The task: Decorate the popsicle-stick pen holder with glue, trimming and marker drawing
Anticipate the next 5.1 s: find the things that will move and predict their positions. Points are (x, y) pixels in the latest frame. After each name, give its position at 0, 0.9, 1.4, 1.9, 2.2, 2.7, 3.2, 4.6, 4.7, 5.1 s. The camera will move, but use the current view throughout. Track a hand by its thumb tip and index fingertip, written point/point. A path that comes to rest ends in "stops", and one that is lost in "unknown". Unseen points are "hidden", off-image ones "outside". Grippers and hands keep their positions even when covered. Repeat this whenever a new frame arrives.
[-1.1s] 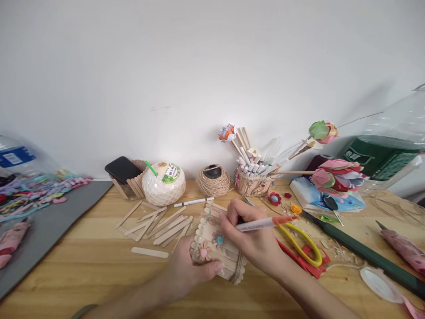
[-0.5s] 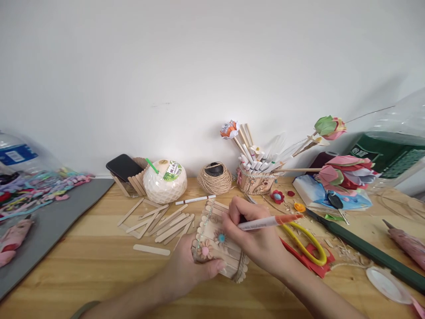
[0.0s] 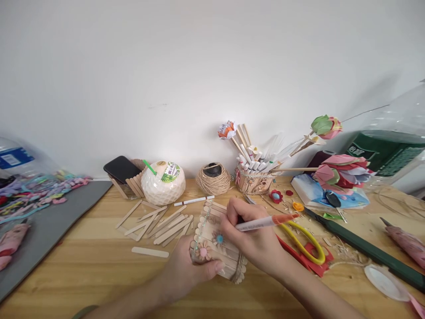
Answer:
popsicle-stick pen holder: (218, 242) (219, 242) (219, 239) (213, 248) (210, 254) (209, 253) stops
white marker with pink and orange tips: (262, 223) (261, 216) (260, 204) (271, 208) (252, 221) (251, 222) (247, 226) stops
left hand: (222, 262)/(212, 256) (222, 261)/(216, 252) (204, 247)/(219, 237) unknown
right hand: (224, 217)/(240, 230) (223, 215)/(241, 226) (223, 195)/(242, 212) (220, 197)/(240, 213) (209, 213)/(233, 234) (208, 219)/(231, 234) (209, 221)/(229, 238) stops

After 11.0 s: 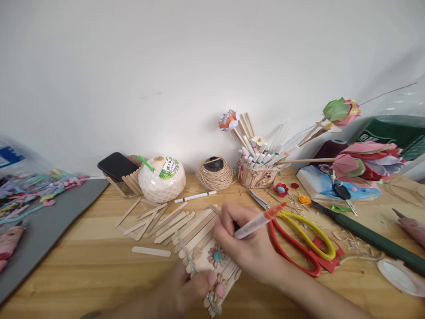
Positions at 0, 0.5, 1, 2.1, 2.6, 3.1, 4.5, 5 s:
popsicle-stick pen holder: (208, 253) (208, 254) (208, 253) (183, 187) (202, 144) (205, 147) (217, 152) (217, 156)
white marker with pink and orange tips: (255, 223) (255, 223) (253, 226) (336, 185) (389, 111) (368, 74) (339, 119) (330, 136)
left hand: (222, 273)/(214, 298) (220, 271)/(214, 298) (221, 270)/(214, 297) (190, 202)/(195, 205) (211, 158)/(213, 151) (198, 151)/(205, 158) (222, 167)/(227, 163) (232, 172)/(231, 154)
right hand: (220, 226)/(240, 236) (220, 227)/(240, 238) (219, 229)/(239, 240) (263, 171)/(278, 194) (290, 104)/(293, 143) (304, 50)/(288, 111) (256, 105)/(290, 135) (248, 119)/(276, 148)

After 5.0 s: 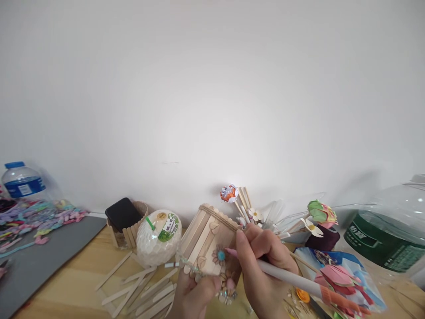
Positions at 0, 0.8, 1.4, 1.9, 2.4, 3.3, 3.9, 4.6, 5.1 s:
left hand: (222, 275)/(224, 248) (224, 277)/(229, 275) (225, 278)/(229, 253) (226, 277)/(230, 245) (223, 276)/(227, 243) (223, 278)/(228, 249) (225, 277)/(229, 244) stops

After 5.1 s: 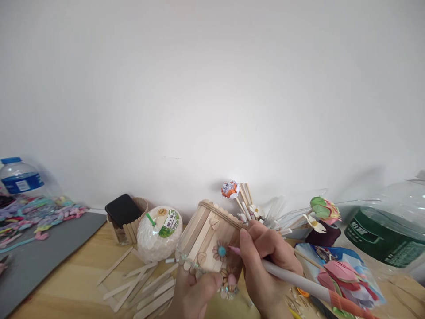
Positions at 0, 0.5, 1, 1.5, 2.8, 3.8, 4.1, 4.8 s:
popsicle-stick pen holder: (211, 246) (211, 246) (212, 246) (214, 246) (218, 301) stops
white marker with pink and orange tips: (296, 279) (297, 280) (295, 280) (307, 261) (263, 294) (260, 306) stops
left hand: (225, 271)/(228, 239) (224, 272)/(228, 247) (224, 273)/(228, 236) (219, 271)/(223, 235) (208, 300)/(210, 286) (212, 302)/(215, 293) (211, 302)/(215, 293) (211, 300)/(213, 290)
right hand: (243, 229)/(262, 269) (241, 228)/(259, 267) (240, 230)/(260, 269) (260, 221)/(273, 258) (228, 281)/(244, 301) (224, 281)/(241, 309) (225, 282)/(240, 309) (226, 278)/(240, 307)

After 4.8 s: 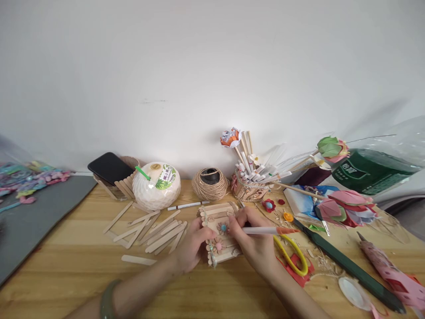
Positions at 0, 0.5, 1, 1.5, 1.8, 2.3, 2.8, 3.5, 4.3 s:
white marker with pink and orange tips: (262, 230) (262, 231) (265, 228) (264, 237) (263, 238) (265, 236) (265, 236) (266, 234) (265, 242)

